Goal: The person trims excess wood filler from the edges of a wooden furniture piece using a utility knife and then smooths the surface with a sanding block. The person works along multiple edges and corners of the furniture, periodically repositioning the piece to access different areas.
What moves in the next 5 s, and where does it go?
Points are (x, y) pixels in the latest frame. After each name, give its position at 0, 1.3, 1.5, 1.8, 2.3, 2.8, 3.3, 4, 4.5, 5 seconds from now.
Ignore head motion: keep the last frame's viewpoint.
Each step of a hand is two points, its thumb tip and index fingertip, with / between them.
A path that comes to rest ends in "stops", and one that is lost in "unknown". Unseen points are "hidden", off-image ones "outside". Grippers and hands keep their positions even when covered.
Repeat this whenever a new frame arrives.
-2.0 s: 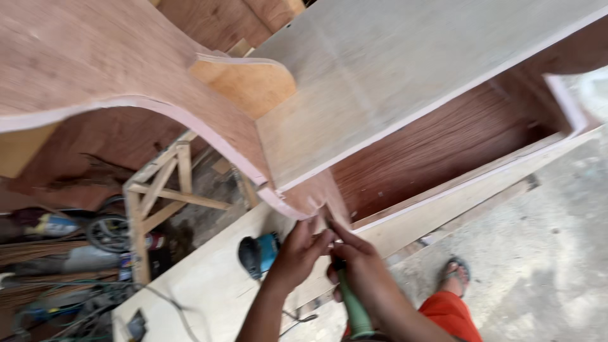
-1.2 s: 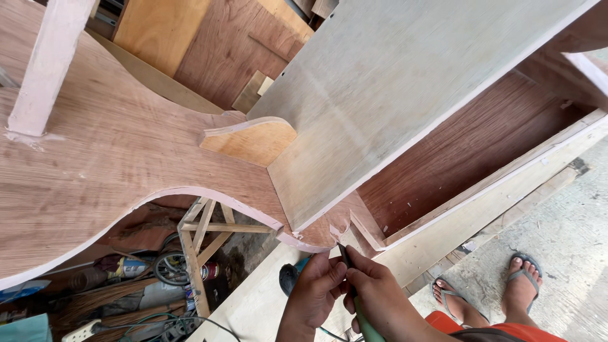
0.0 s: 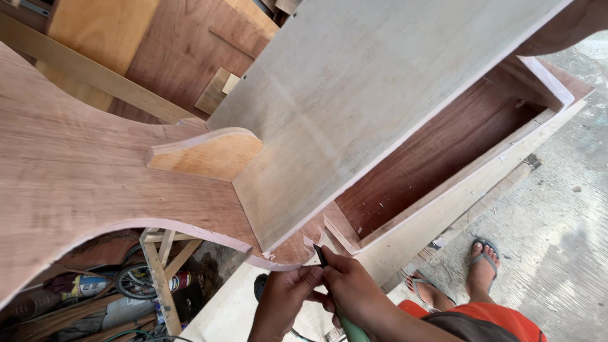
green-handled chisel: (333, 294) (343, 286) (342, 281) (344, 279) (345, 277) (345, 278) (347, 268) (344, 251) (344, 248) (380, 255)
left hand: (323, 268)/(331, 275) (328, 259)/(338, 260) (329, 262)/(338, 265) (330, 269)/(338, 256) (332, 274)/(336, 252) (330, 275)/(335, 253) (329, 276)/(330, 256) (324, 279)/(328, 257) (327, 254)/(310, 236) (326, 246)/(323, 245)
right hand: (325, 273)/(306, 256) (334, 267)/(322, 240) (336, 262)/(317, 241) (337, 258)/(322, 237) (334, 258)/(322, 235) (335, 256)/(319, 244) (338, 248)/(329, 232) (336, 233)/(325, 218) (333, 231)/(319, 214) (366, 237)/(352, 216)

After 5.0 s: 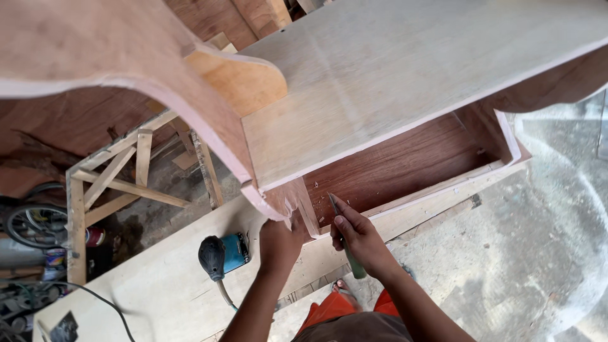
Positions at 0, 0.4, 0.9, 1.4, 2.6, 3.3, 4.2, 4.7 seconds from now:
green-handled chisel: (345, 237) (352, 243) (395, 255) (339, 238) (307, 236) (301, 232) (292, 227) (288, 220)
left hand: (293, 221)/(289, 220) (308, 205)/(298, 209) (300, 190)/(290, 191) (289, 241)/(298, 250) (306, 225)/(277, 205) (307, 227)/(280, 208) (302, 233)/(279, 209) (293, 241)/(280, 208)
right hand: (338, 217)/(330, 197) (340, 222)/(330, 213) (377, 240)/(359, 227) (334, 229)/(317, 210) (303, 223)/(291, 208) (297, 223)/(286, 207) (291, 221)/(280, 201) (288, 216)/(276, 196)

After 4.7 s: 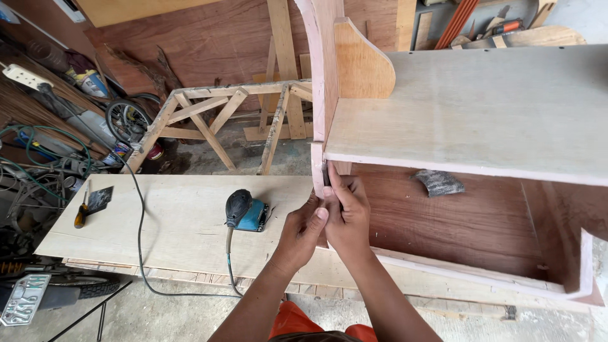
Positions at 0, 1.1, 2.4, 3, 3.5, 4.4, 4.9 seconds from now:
green-handled chisel: (329, 193) (330, 188) (332, 183) (329, 188) (365, 248) (351, 185) (333, 168)
left hand: (326, 206)/(327, 181) (317, 203)/(327, 180) (320, 206)/(330, 177) (307, 199)/(331, 194) (328, 153)/(330, 135) (302, 146)/(293, 113) (327, 138)/(314, 90)
right hand: (330, 191)/(332, 165) (326, 184)/(330, 163) (323, 175)/(331, 160) (322, 183)/(326, 169) (368, 219)/(360, 238) (344, 164)/(352, 126) (330, 151)/(335, 123)

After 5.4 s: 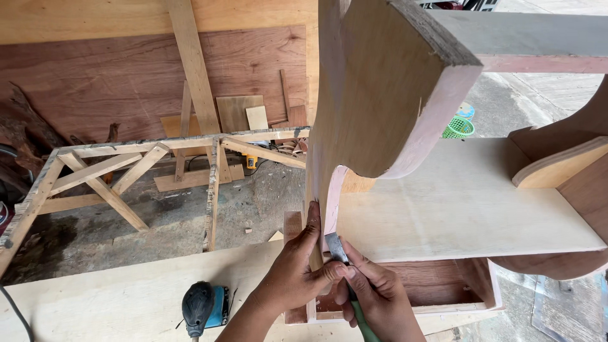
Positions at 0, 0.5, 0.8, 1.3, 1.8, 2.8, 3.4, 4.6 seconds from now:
green-handled chisel: (350, 288) (339, 282) (344, 289) (350, 285) (345, 288) (336, 284) (336, 278) (335, 276)
left hand: (347, 266)/(314, 202) (337, 253)/(314, 201) (343, 266)/(315, 202) (346, 265)/(311, 185) (344, 270)/(311, 183) (344, 263)/(317, 183) (340, 255)/(318, 184) (339, 247)/(323, 187)
right hand: (347, 273)/(338, 244) (340, 262)/(343, 230) (344, 276)/(334, 242) (359, 295)/(354, 254) (351, 296)/(345, 256) (339, 292)/(340, 253) (339, 286)/(343, 245) (338, 279)/(342, 239)

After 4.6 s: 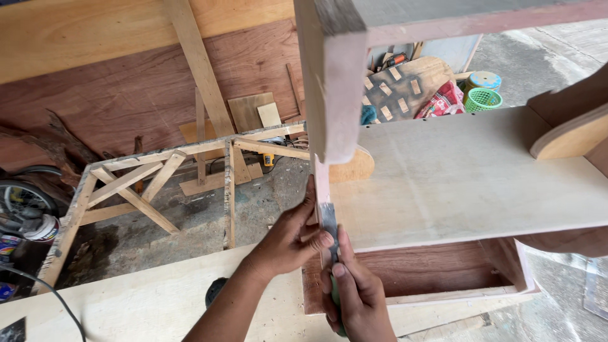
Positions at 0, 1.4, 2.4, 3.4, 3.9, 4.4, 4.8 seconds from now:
green-handled chisel: (334, 264) (337, 270) (337, 264) (337, 282) (331, 278) stops
left hand: (332, 235)/(317, 177) (333, 238)/(314, 175) (335, 235)/(332, 190) (331, 250)/(307, 175) (330, 248)/(309, 176) stops

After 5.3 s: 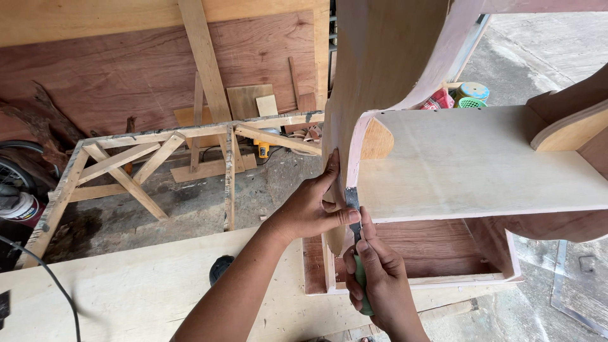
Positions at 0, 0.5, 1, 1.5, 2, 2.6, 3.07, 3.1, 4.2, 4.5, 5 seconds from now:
green-handled chisel: (358, 248) (354, 244) (357, 247) (355, 240) (358, 243) (354, 243) (360, 246) (360, 244) (362, 228) (365, 227) (360, 205)
left hand: (359, 216)/(338, 151) (356, 214)/(337, 149) (359, 217)/(344, 153) (358, 208)/(345, 153) (361, 209)/(354, 168) (355, 207)/(346, 154) (363, 210)/(358, 173) (363, 210)/(358, 172) (358, 190)/(339, 148) (360, 190)/(341, 149) (351, 177)/(340, 148)
right hand: (361, 243)/(361, 206) (356, 239)/(363, 203) (359, 244)/(360, 207) (359, 236)/(360, 201) (361, 239)/(363, 203) (356, 240)/(357, 204) (362, 240)/(360, 204) (363, 240)/(360, 205) (366, 223)/(366, 185) (368, 221)/(368, 185) (363, 202)/(366, 164)

